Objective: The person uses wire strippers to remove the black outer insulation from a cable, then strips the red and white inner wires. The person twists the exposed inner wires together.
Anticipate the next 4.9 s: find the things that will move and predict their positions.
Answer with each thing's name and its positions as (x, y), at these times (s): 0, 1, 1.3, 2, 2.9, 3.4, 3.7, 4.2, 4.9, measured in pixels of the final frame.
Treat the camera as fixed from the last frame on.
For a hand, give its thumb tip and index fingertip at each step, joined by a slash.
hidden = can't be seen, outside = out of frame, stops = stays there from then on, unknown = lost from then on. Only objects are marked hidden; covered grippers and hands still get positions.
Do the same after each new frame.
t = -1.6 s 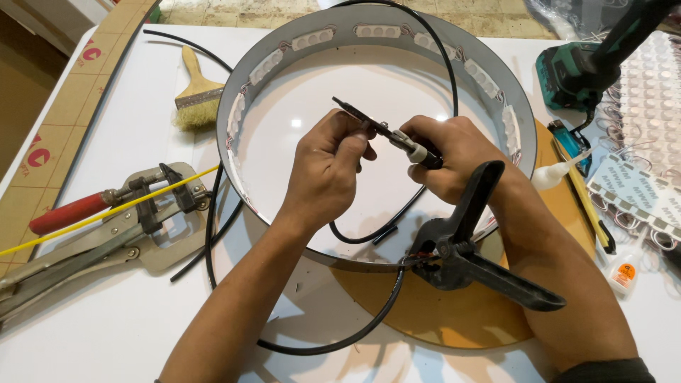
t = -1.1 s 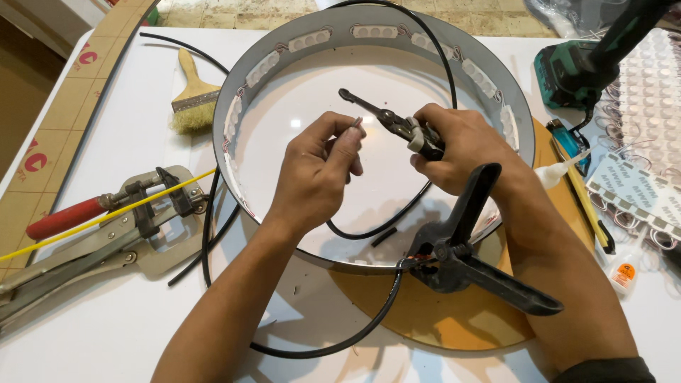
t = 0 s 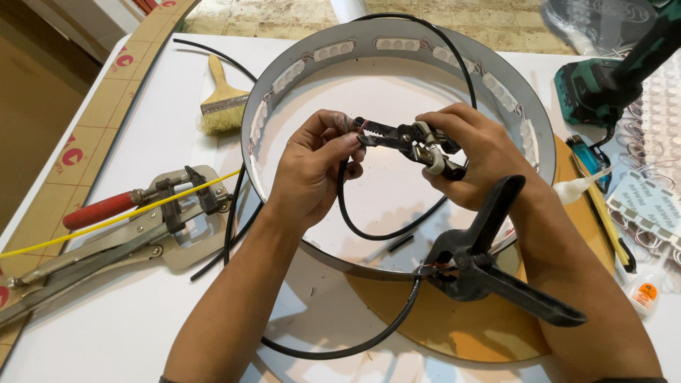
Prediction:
black wire strippers: (415, 144) (414, 148) (420, 146) (420, 145) (420, 145) (428, 150) (442, 131) (458, 110) (435, 133)
long black cable: (411, 227) (411, 228) (414, 227) (422, 231) (424, 228) (430, 224) (432, 217) (436, 220) (399, 158)
left hand: (356, 138)/(351, 129) (371, 147)/(355, 139) (374, 147)/(364, 140) (380, 138)/(378, 150) (371, 129)/(365, 151) (363, 136)/(370, 139) (363, 129)/(369, 129) (361, 135)/(374, 145) (264, 114)/(260, 113)
right hand: (424, 167)/(418, 118) (432, 165)/(421, 111) (441, 161)/(429, 123) (438, 164)/(422, 134) (435, 164)/(427, 138) (456, 177)/(439, 127) (465, 160)/(454, 121) (461, 147)/(462, 98) (444, 167)/(444, 117)

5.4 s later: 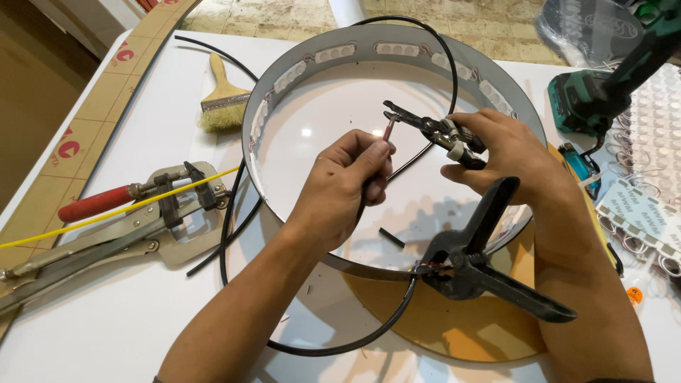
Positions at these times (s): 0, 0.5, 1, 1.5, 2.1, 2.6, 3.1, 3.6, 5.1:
black wire strippers: (439, 133) (434, 140) (432, 145) (428, 146) (426, 146) (423, 147) (419, 147) (422, 144) (474, 114)
long black cable: (419, 154) (411, 185) (411, 187) (412, 188) (411, 190) (410, 191) (410, 192) (415, 191) (439, 178)
left hand: (387, 146)/(384, 158) (357, 132)/(360, 141) (377, 147)/(385, 145) (380, 152)/(380, 155) (377, 151)/(378, 154) (377, 151)/(380, 154) (374, 150)/(377, 154) (368, 148)/(377, 154) (370, 156)/(359, 189)
right hand: (446, 171)/(446, 119) (436, 178)/(427, 123) (436, 169)/(431, 118) (440, 167)/(434, 112) (437, 165)/(432, 111) (430, 165)/(429, 111) (434, 162)/(427, 110) (436, 150)/(426, 111) (498, 141)/(506, 138)

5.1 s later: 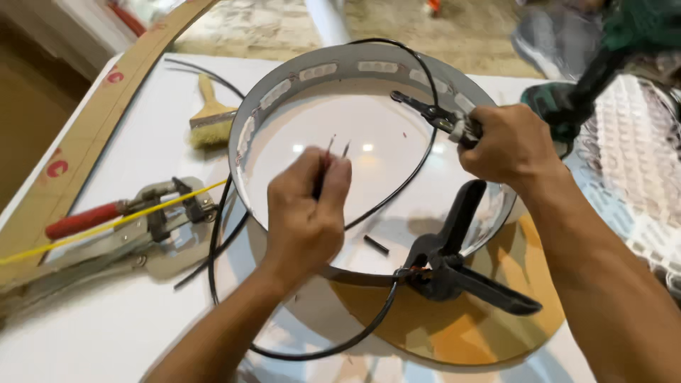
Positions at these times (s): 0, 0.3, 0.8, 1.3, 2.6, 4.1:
black wire strippers: (447, 121) (427, 141) (418, 149) (407, 150) (390, 139) (414, 181)
long black cable: (409, 180) (410, 184) (395, 203) (396, 207) (404, 214) (387, 213)
left hand: (344, 162)/(335, 193) (353, 153)/(359, 162) (352, 147)/(359, 153) (360, 156)/(358, 158) (345, 146)/(348, 154) (318, 143)/(326, 140)
right hand: (470, 146)/(477, 142) (453, 164)/(456, 125) (427, 176)/(417, 126) (416, 168)/(406, 123) (415, 155)/(403, 129) (421, 213)/(421, 162)

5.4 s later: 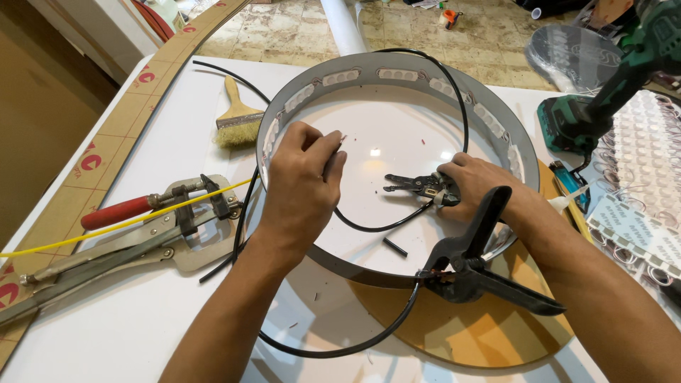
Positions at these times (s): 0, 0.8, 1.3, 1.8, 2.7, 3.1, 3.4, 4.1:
black wire strippers: (431, 187) (435, 173) (430, 177) (432, 166) (406, 164) (407, 164) (406, 164) (403, 159)
long black cable: (410, 217) (417, 227) (417, 226) (417, 228) (410, 230) (413, 230) (413, 230) (419, 233)
left hand: (339, 148)/(340, 135) (378, 167)/(371, 159) (379, 168)/(373, 157) (368, 161)/(363, 158) (364, 172)/(351, 167) (363, 174)/(352, 168) (362, 173)/(351, 167) (361, 167)/(347, 162)
right hand: (439, 214)/(439, 170) (448, 204)/(445, 161) (449, 205)/(440, 162) (446, 190)/(426, 145) (423, 182)/(406, 137) (417, 172)/(407, 133) (416, 167)/(408, 135) (421, 164)/(408, 136)

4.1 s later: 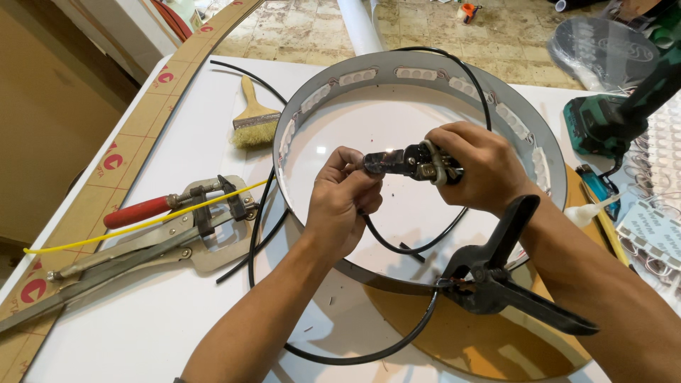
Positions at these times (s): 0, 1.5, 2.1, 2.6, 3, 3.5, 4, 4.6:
black wire strippers: (420, 163) (385, 123) (439, 149) (424, 205) (425, 212) stops
long black cable: (436, 239) (437, 215) (434, 221) (423, 243) (426, 241) (430, 244) stops
left hand: (377, 171)/(362, 165) (351, 131)/(344, 129) (375, 142)/(372, 139) (378, 147)/(385, 140) (379, 156)/(383, 151) (376, 157)/(381, 151) (378, 157)/(368, 150) (355, 133)/(366, 158)
right hand: (438, 166)/(424, 138) (417, 138)/(408, 124) (455, 179)/(458, 143) (428, 234)/(435, 182) (436, 182)/(434, 154) (387, 183)/(366, 182) (378, 196)/(369, 207) (377, 176)/(371, 179)

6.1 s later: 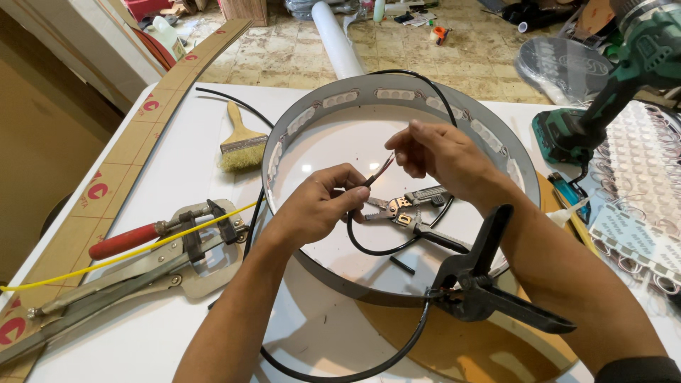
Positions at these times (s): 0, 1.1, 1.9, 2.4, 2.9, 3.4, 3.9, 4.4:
black wire strippers: (406, 213) (412, 193) (383, 188) (380, 192) (385, 189) (389, 161) (384, 172) (383, 175)
long black cable: (408, 244) (401, 227) (389, 231) (386, 233) (387, 231) (412, 233) (432, 144) (424, 122)
left hand: (366, 190)/(370, 194) (350, 162)/(348, 158) (354, 166)/(355, 162) (355, 170)/(355, 166) (358, 166)/(368, 167) (393, 196)/(392, 200) (360, 146)/(359, 152) (372, 165)/(370, 176)
right hand: (413, 124)/(392, 146) (438, 235)/(402, 185) (402, 226)/(367, 174) (397, 234)/(364, 176) (394, 228)/(369, 170) (369, 190)/(382, 148) (386, 203)/(367, 182) (377, 207)/(373, 155)

